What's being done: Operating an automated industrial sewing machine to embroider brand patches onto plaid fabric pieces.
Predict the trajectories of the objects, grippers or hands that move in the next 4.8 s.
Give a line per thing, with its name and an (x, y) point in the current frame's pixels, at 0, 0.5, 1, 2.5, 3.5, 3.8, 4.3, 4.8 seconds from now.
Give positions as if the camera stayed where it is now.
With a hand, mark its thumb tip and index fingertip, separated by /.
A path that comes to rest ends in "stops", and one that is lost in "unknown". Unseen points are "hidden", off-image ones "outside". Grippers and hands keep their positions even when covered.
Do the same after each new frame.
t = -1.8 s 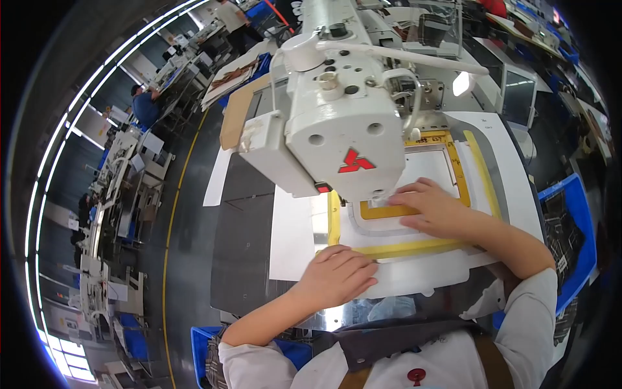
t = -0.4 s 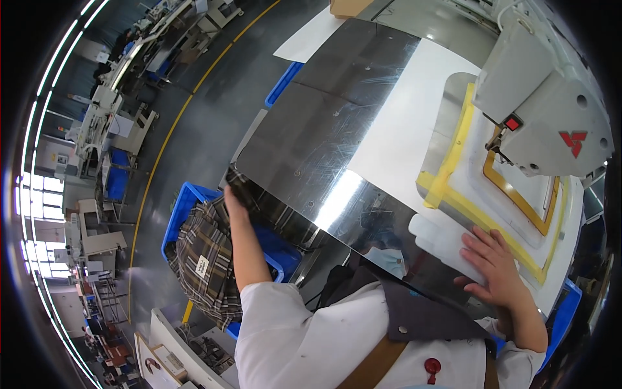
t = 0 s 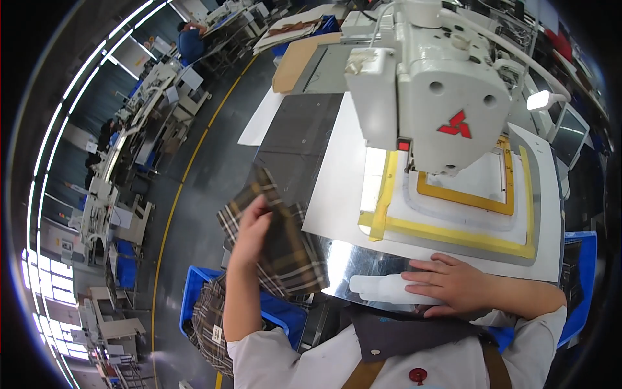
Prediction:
plain plaid fabric panel: (275, 238) (330, 243) (342, 216) (442, 186) (460, 188) (448, 179) stops
plaid piece with brand patch: hidden hidden hidden hidden hidden (568, 291) (543, 304) (525, 248)
stack of white backing strips: (403, 290) (427, 299) stops
left hand: (271, 215)/(278, 206) (351, 196)/(348, 185) (376, 153)/(375, 136) (362, 167)/(366, 159) (405, 259)/(419, 233) (389, 242)/(400, 223) (388, 239)/(399, 224) (395, 241)/(405, 224)
right hand: (425, 314)/(411, 288) (404, 225)/(388, 215) (403, 232)/(391, 214) (515, 157)/(516, 156) (478, 272)/(490, 245) (477, 269)/(490, 245) (548, 299)/(553, 298) (534, 216)/(531, 209)

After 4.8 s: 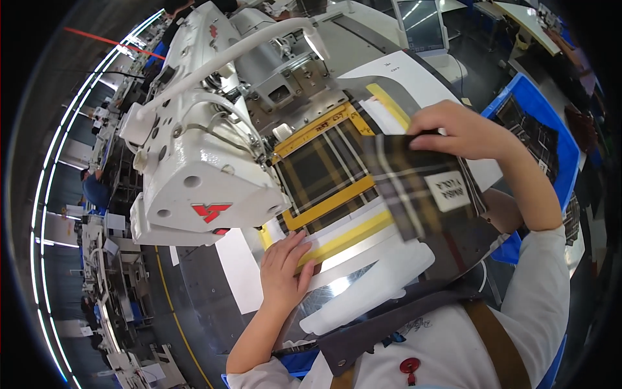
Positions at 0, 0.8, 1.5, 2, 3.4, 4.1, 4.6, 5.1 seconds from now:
plain plaid fabric panel: (323, 173) (323, 173) (323, 173) (323, 173) hidden hidden hidden (375, 269)
plaid piece with brand patch: (426, 185) (332, 159) (330, 161) (335, 163) (355, 137) (359, 161) (352, 216) (348, 219)
left hand: (311, 260)/(306, 244) (282, 197)/(281, 183) (294, 198)/(290, 173) (296, 177)/(297, 162) (314, 148)/(308, 144) (295, 159)/(295, 151) (304, 240)/(302, 236) (346, 248)/(339, 216)
right hand: (415, 145)/(411, 136) (325, 221)/(313, 212) (328, 221)/(313, 210) (337, 217)/(320, 208) (352, 146)/(344, 143) (354, 151)/(337, 143) (409, 174)/(390, 159) (398, 201)/(383, 179)

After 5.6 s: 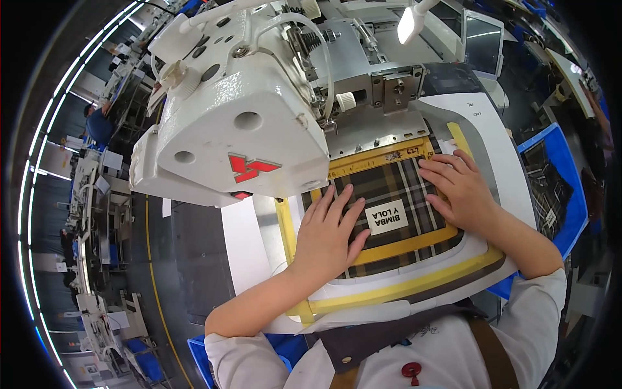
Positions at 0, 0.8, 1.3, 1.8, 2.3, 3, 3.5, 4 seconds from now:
plaid piece with brand patch: (381, 206) (380, 204) (376, 208) (379, 204) (372, 203) (367, 197) (363, 199) (359, 213)
left hand: (361, 232)/(362, 200) (354, 229)/(355, 199) (364, 227)/(363, 194) (394, 219)/(391, 186) (401, 220)/(395, 178) (400, 248)/(400, 226) (396, 244)/(400, 226) (400, 237)/(399, 218)
right hand: (432, 198)/(424, 172) (425, 199)/(418, 174) (421, 201)/(415, 176) (417, 203)/(408, 179) (422, 213)/(413, 193) (429, 238)/(421, 224) (427, 236)/(420, 223) (428, 227)/(419, 217)

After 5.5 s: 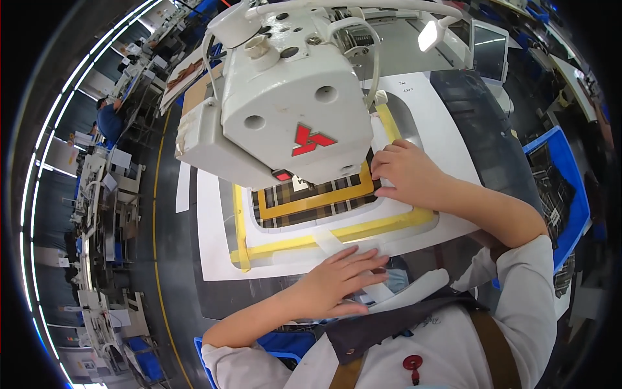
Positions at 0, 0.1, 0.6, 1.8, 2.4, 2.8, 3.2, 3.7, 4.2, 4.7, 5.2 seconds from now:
plain plaid fabric panel: hidden hidden (316, 207) (177, 365) hidden hidden hidden hidden hidden hidden hidden
plaid piece with brand patch: (311, 187) (315, 188) (329, 158) (183, 370) hidden hidden hidden hidden hidden hidden hidden
white backing strip: (330, 243) (330, 243) (330, 243) (337, 257) (362, 240) (341, 257) (325, 268) stops
left hand: (364, 307)/(381, 273) (357, 316)/(374, 291) (319, 306)/(337, 290) (182, 369)/(177, 364) (330, 259)/(338, 244) (315, 245)/(312, 245) (296, 250)/(277, 242) (317, 239)/(305, 199) (313, 234)/(301, 195) (322, 258)/(322, 239) (312, 263)/(312, 250)
right hand: (380, 189)/(380, 179) (386, 190)/(387, 179) (404, 177)/(404, 172) (325, 222)/(323, 221) (397, 228)/(387, 216) (325, 241)/(329, 230) (311, 201)/(324, 196) (329, 185)/(348, 177) (367, 162)/(388, 152) (365, 172)/(370, 164) (306, 172)/(304, 166)

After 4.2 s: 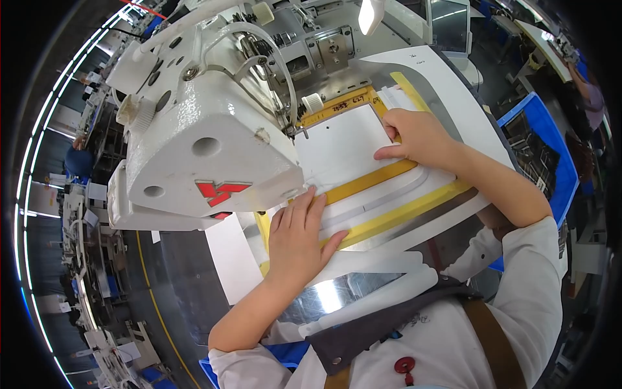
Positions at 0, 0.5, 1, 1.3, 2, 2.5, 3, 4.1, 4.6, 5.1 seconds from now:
plain plaid fabric panel: hidden hidden hidden hidden (271, 325) (265, 328) (277, 325) (238, 283) (256, 277) (261, 268)
white backing strip: (374, 263) (374, 263) (374, 263) (349, 258) (350, 252) (341, 261) (348, 265) (357, 279) (375, 281) (375, 281)
left hand: (338, 233)/(321, 195) (357, 256)/(356, 237) (351, 263)/(351, 250) (147, 336)/(147, 330) (278, 299)/(279, 299) (273, 308)/(269, 306) (263, 312)/(261, 308) (235, 257)/(243, 250) (232, 221)/(218, 206) (248, 204)/(236, 188)
right hand: (380, 150)/(398, 138) (383, 161)/(386, 153) (318, 170)/(315, 163) (391, 215)/(376, 203) (398, 245)/(382, 242) (390, 262)/(368, 264) (389, 268)/(369, 268) (392, 299)/(366, 297) (308, 250)/(284, 256) (297, 248)/(281, 246)

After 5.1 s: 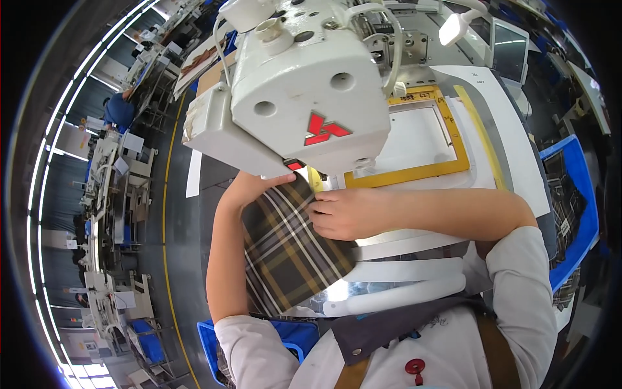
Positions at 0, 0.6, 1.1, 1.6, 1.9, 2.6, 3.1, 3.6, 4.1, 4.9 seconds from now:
plain plaid fabric panel: (292, 243) (337, 213) (395, 187) (394, 157) (394, 160) (406, 151) (402, 156) (392, 145) stops
plaid piece with brand patch: hidden hidden hidden hidden hidden hidden hidden (562, 214) (542, 209) (424, 152)
left hand: (296, 177)/(287, 160) (280, 180)/(278, 159) (304, 159)/(300, 144) (290, 169)/(287, 156) (305, 186)/(305, 172) (365, 243)/(365, 211) (360, 245)/(362, 219) (335, 233)/(341, 215) (336, 231)/(344, 215) (320, 204)/(320, 191)
right hand: (334, 228)/(319, 223) (406, 217)/(393, 202) (473, 148)/(470, 144) (434, 89)/(436, 85) (462, 142)/(464, 136) (450, 221)/(449, 198) (450, 225)/(451, 202) (544, 177)/(543, 172) (557, 205)/(559, 204) (396, 126)/(390, 119)

